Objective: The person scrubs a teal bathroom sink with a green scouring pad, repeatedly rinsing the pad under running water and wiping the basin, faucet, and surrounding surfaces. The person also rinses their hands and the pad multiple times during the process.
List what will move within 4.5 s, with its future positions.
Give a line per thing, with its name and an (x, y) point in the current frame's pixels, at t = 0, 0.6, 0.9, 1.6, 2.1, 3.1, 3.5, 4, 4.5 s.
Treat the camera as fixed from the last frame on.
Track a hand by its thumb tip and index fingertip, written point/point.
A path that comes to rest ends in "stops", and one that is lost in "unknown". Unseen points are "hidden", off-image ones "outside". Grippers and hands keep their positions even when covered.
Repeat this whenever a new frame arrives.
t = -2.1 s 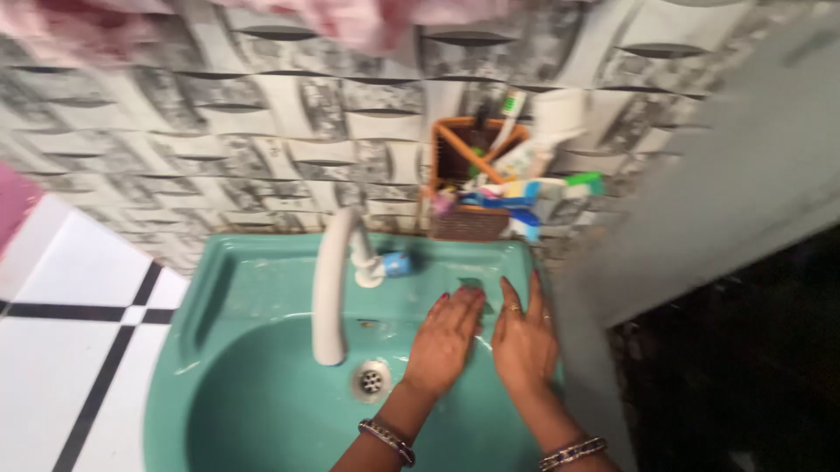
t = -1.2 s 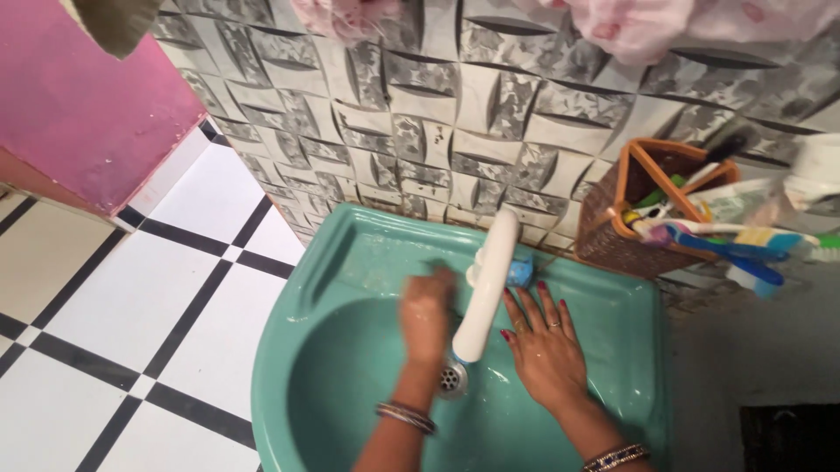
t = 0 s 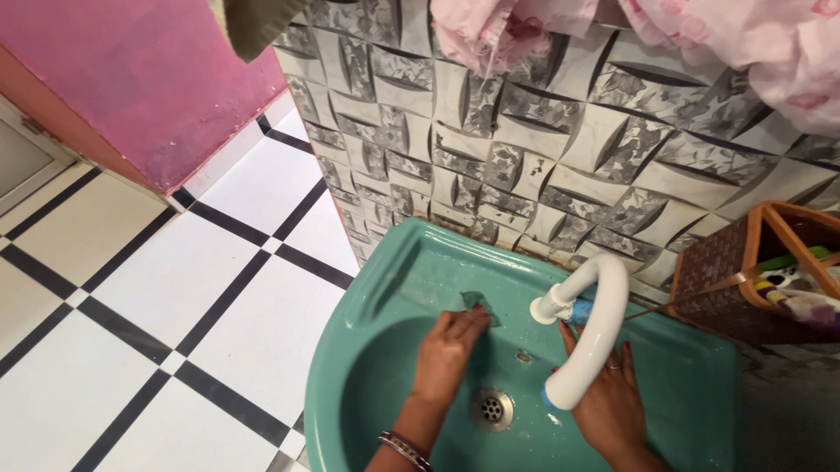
green scouring pad: (475, 307) (596, 372) (614, 342) (645, 292) (557, 297) (529, 303) hidden hidden hidden
left hand: (461, 339)/(477, 316) (561, 389)/(603, 358) (647, 338)/(646, 350) (647, 266)/(662, 267) (554, 319)/(552, 289) (531, 319)/(532, 301) (590, 345)/(610, 314) (556, 347)/(574, 337) (586, 345)/(600, 335)
right hand: (555, 374)/(565, 320) (575, 340)/(549, 327) (581, 346)/(560, 349) (626, 361)/(571, 378) (585, 304)/(581, 326) (600, 324)/(617, 311) (576, 343)/(598, 321) (600, 360)/(598, 348) (610, 348)/(601, 338)

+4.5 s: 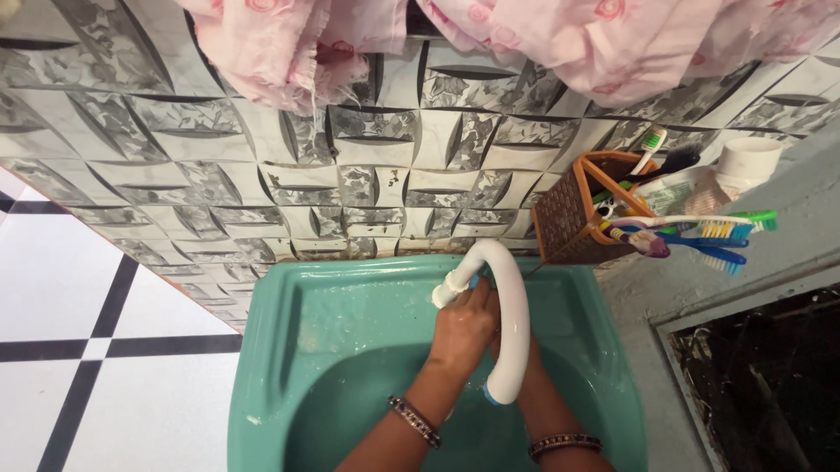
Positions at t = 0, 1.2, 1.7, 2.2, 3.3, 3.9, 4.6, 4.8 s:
green scouring pad: hidden hidden (452, 398) hidden hidden (389, 301) (342, 285) (316, 260)
left hand: (485, 311)/(492, 299) (455, 363)/(449, 352) (428, 371)/(442, 369) (588, 331)/(569, 336) (448, 238)/(458, 264) (367, 314)/(384, 285) (336, 291)/(331, 281) (320, 270)/(316, 255)
right hand: (500, 297)/(490, 292) (493, 292)/(477, 282) (493, 297)/(485, 276) (469, 329)/(449, 341) (468, 266)/(466, 286) (445, 352)/(455, 343) (401, 350)/(397, 299) (403, 358)/(392, 306)

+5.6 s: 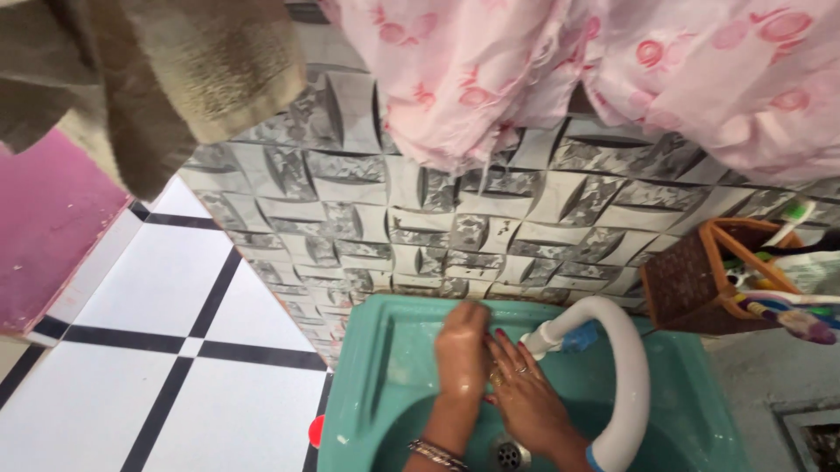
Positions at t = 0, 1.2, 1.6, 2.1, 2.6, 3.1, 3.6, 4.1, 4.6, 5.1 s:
green scouring pad: (478, 309) hidden hidden hidden hidden hidden hidden hidden hidden outside
left hand: (472, 330)/(479, 314) (360, 343)/(362, 310) (358, 387)/(346, 351) (371, 361)/(364, 331) (365, 358)/(371, 330) (358, 447)/(345, 404) outside outside outside outside
right hand: (489, 396)/(483, 348) (387, 389)/(395, 340) (370, 371)/(364, 332) (381, 388)/(371, 350) (377, 404)/(366, 363) (361, 454)/(371, 400) outside outside outside outside

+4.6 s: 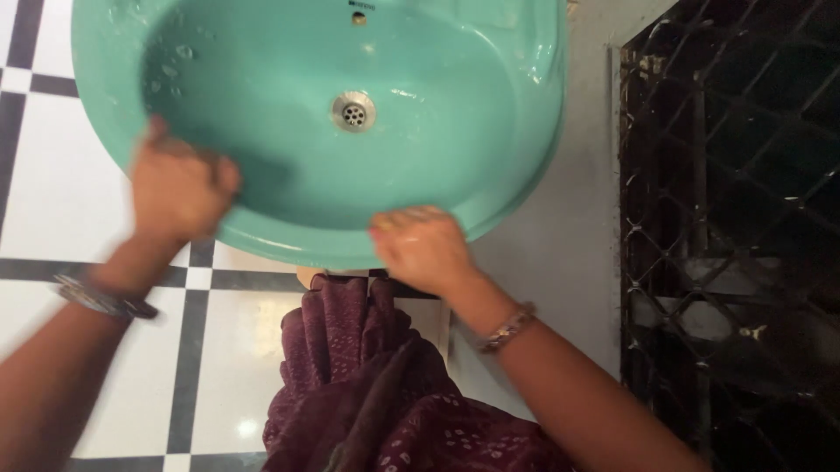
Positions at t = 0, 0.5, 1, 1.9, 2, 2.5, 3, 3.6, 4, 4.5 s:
green scouring pad: hidden (356, 202) (463, 182) (417, 178) (344, 147) (458, 183) hidden hidden hidden hidden
left hand: (228, 164)/(214, 184) (356, 208)/(350, 208) (455, 184)/(453, 174) (413, 200)/(407, 182) (343, 169)/(339, 147) (459, 199)/(463, 195) (496, 218)/(503, 170) (599, 56)/(593, 42) (604, 6)/outside (592, 53)/outside
right hand: (375, 234)/(382, 230) (488, 161)/(488, 133) (515, 147)/(508, 96) (521, 146)/(513, 85) (525, 148)/(516, 87) (525, 147)/(527, 94) (539, 127)/(548, 101) (560, 103)/(605, 88) (528, 106)/(603, 82) (536, 98)/(606, 79)

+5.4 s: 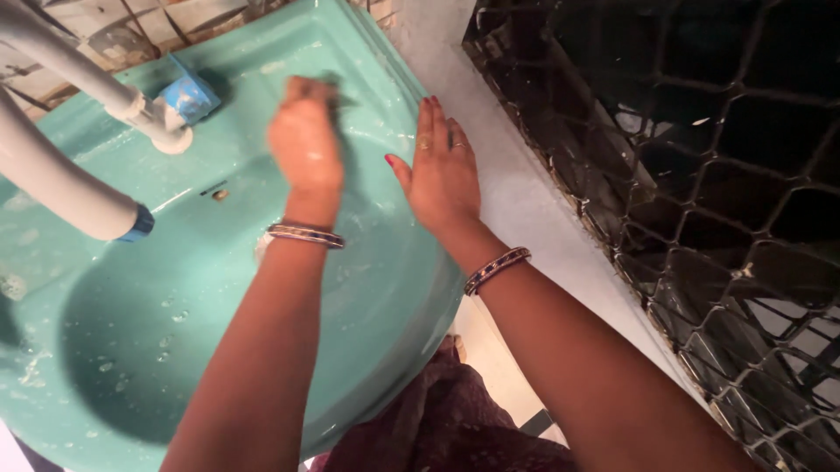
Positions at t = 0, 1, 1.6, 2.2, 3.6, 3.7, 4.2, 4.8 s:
green scouring pad: (328, 92) (263, 98) (245, 103) (208, 132) hidden hidden outside outside
left hand: (323, 103)/(330, 96) (248, 111)/(257, 80) (273, 135)/(252, 101) (259, 172)/(209, 128) (178, 227)/(123, 194) (154, 239)/(114, 200) outside (26, 255)/outside
right hand: (390, 159)/(430, 100) (391, 160)/(378, 106) (391, 164)/(376, 114) (385, 166)/(370, 114) (236, 199)/(172, 154) (230, 202)/(169, 148) (205, 187)/(195, 138) (186, 142)/(181, 91)

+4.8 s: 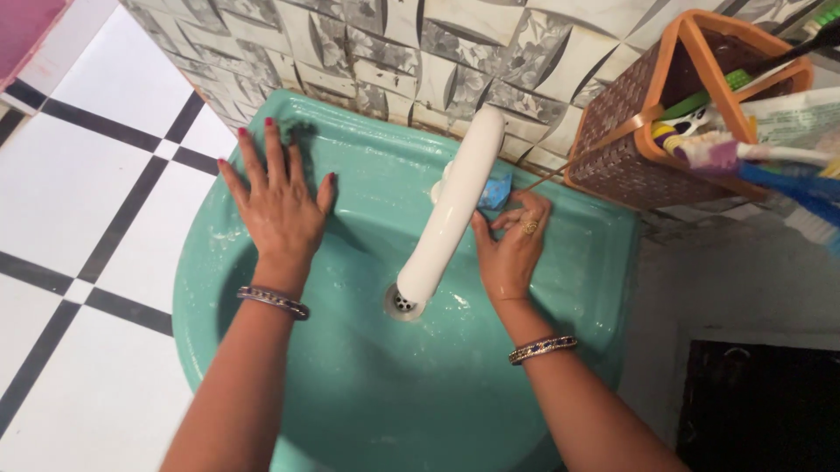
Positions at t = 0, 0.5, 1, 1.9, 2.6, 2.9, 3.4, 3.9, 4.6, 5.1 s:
green scouring pad: (297, 135) (319, 282) (419, 298) (495, 320) hidden hidden hidden (327, 154) (326, 188) (321, 103)
blue tap knob: (493, 191) (490, 203) (482, 210) hidden hidden hidden hidden (470, 186) stops
left hand: (326, 177)/(284, 147) (336, 278)/(324, 274) (415, 270)/(437, 267) (456, 328)/(561, 311) (493, 267)/(495, 263) (530, 174)/(509, 189) (463, 162)/(476, 160) (345, 190)/(327, 150) (308, 231)/(317, 193) (336, 156)/(326, 102)
right hand: (474, 214)/(512, 195) (490, 207)/(504, 177) (497, 246)/(492, 219) (450, 227)/(412, 214) (486, 291)/(467, 256) (495, 253)/(431, 258) (458, 106)/(463, 117) (413, 224)/(434, 213) (360, 244)/(359, 191) (391, 245)/(365, 188)

